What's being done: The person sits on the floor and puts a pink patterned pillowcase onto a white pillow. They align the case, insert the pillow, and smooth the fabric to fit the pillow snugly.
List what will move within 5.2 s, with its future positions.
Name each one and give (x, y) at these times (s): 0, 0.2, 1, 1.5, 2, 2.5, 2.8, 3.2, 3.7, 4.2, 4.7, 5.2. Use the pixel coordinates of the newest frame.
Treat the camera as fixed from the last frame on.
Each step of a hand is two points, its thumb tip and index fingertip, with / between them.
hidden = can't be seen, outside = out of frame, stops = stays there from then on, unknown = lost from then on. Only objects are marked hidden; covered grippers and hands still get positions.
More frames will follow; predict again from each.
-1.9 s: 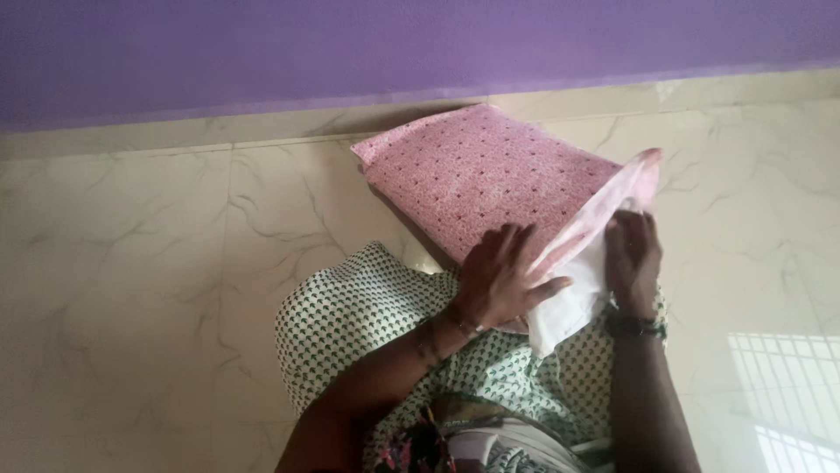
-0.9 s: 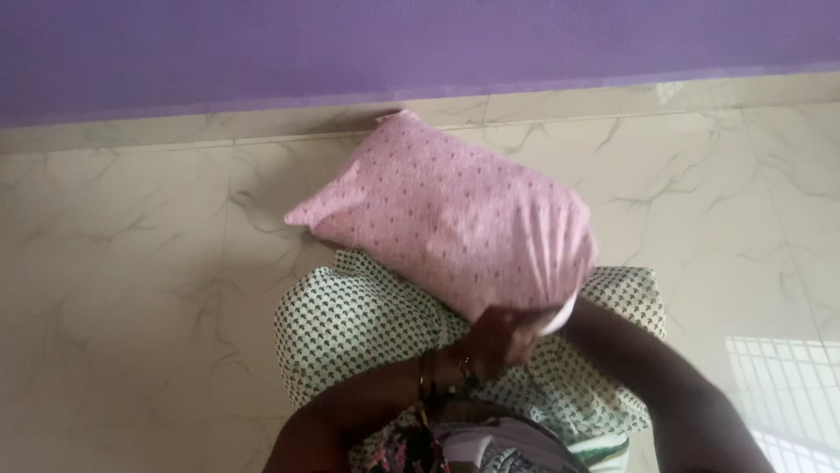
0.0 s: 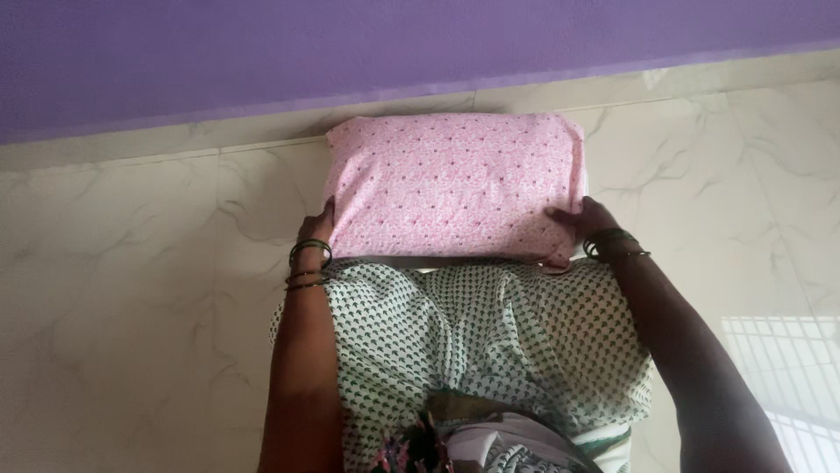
pillow in pink patterned pillowcase: (454, 187) (463, 182) (471, 194) (476, 202) (467, 211) (478, 204) (495, 187) (491, 183) (486, 193) (482, 208) (476, 204) (475, 200)
left hand: (333, 200)/(325, 226) (338, 195)/(329, 225) (346, 201)/(334, 221) (341, 216)/(329, 221) (394, 204)/(374, 174) (343, 176)/(342, 182) (328, 167)/(333, 155) (301, 203)/(315, 183) (353, 200)/(341, 188) (270, 203)/(297, 191) (311, 220)/(311, 216) (290, 204)/(284, 204)
right hand: (551, 211)/(569, 215) (575, 181)/(580, 188) (575, 199)/(572, 203) (598, 239)/(593, 241) (596, 126)/(600, 139) (591, 151)/(592, 142) (656, 163)/(652, 146) (664, 138)/(656, 126) (619, 136)/(627, 153) (657, 138)/(657, 152) (660, 127)/(658, 153) (702, 132)/(686, 149)

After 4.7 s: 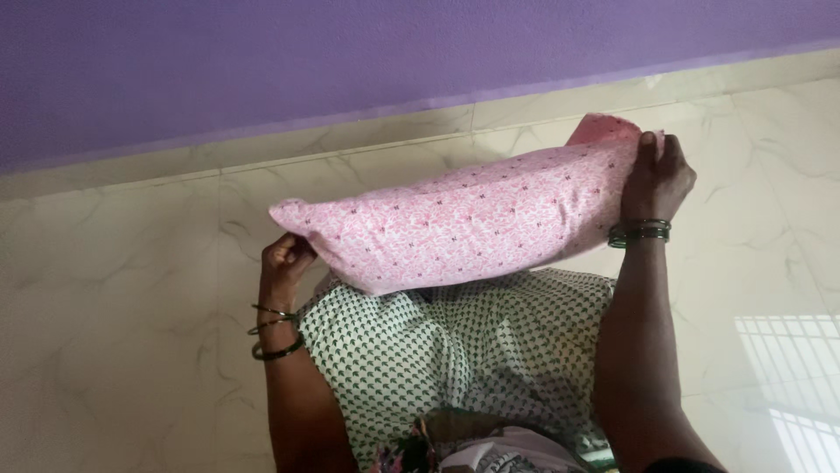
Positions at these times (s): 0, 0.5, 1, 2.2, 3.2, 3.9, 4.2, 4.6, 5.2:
pillow in pink patterned pillowcase: (472, 218) (468, 214) (471, 224) (458, 178) (456, 201) stops
left hand: (312, 241)/(312, 237) (290, 227)/(284, 227) (283, 201)/(275, 199) (336, 229)/(336, 234) (334, 199)/(308, 183) (428, 215)/(411, 182) (407, 205)/(374, 184) (371, 210)/(333, 208) (408, 205)/(386, 179)
right hand: (648, 135)/(649, 160) (690, 137)/(676, 154) (705, 125)/(691, 150) (581, 198)/(585, 201) (570, 163)/(599, 149) (442, 185)/(460, 146) (518, 172)/(552, 152) (540, 179)/(579, 186) (503, 185)/(527, 157)

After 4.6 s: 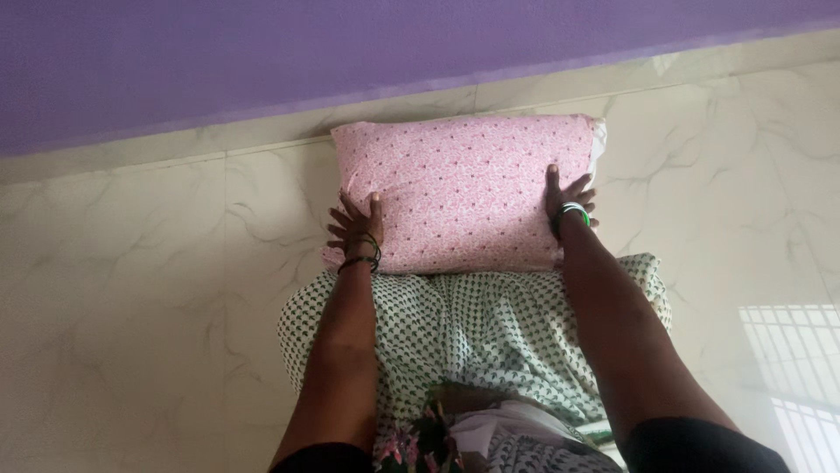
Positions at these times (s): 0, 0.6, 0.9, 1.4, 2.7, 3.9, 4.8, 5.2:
pillow in pink patterned pillowcase: (466, 194) (466, 194) (466, 194) (466, 194) (466, 194) (467, 225) (475, 205) (475, 197)
left hand: (378, 196)/(340, 194) (415, 191)/(393, 164) (410, 190)/(375, 175) (371, 197)/(334, 215) (445, 150)/(413, 125) (382, 179)/(331, 191) (360, 154)/(373, 141) (446, 214)/(420, 181)
right hand: (551, 165)/(591, 172) (513, 170)/(539, 141) (466, 195)/(494, 160) (545, 180)/(585, 189) (499, 146)/(529, 118) (552, 177)/(589, 174) (601, 141)/(593, 134) (430, 221)/(432, 186)

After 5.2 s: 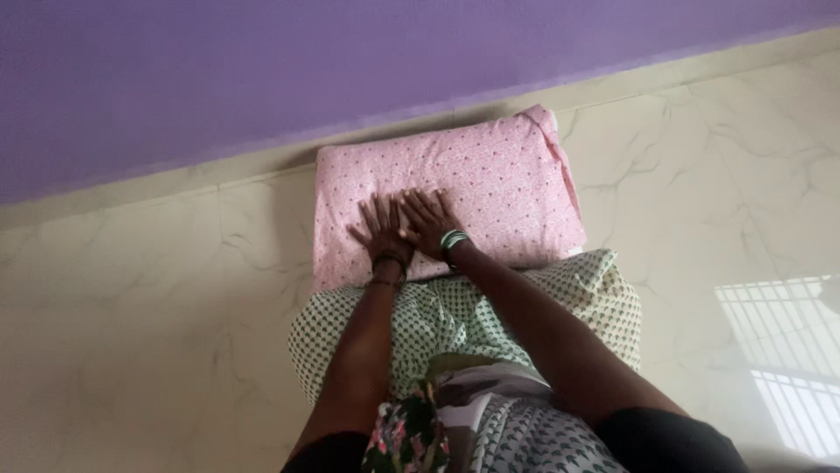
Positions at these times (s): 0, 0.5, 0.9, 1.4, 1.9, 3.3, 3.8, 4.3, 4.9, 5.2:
pillow in pink patterned pillowcase: (444, 201) (444, 201) (444, 201) (445, 203) (463, 207) (459, 222) (459, 222) (459, 222) (450, 212) (471, 226)
left hand: (419, 222)/(393, 193) (410, 228)/(385, 201) (408, 218)/(384, 192) (332, 233)/(342, 253) (336, 240)/(325, 257) (443, 227)/(428, 197) (404, 223)/(365, 203) (404, 222)/(363, 204) (351, 229)/(332, 238) (329, 225)/(325, 205)
right hand: (405, 231)/(405, 197) (526, 148)/(540, 138) (599, 225)/(595, 247) (577, 195)/(582, 221) (608, 202)/(612, 221) (451, 222)/(466, 189) (496, 212)/(534, 183) (495, 212)/(533, 183) (553, 210)/(582, 220) (616, 183)/(597, 177)

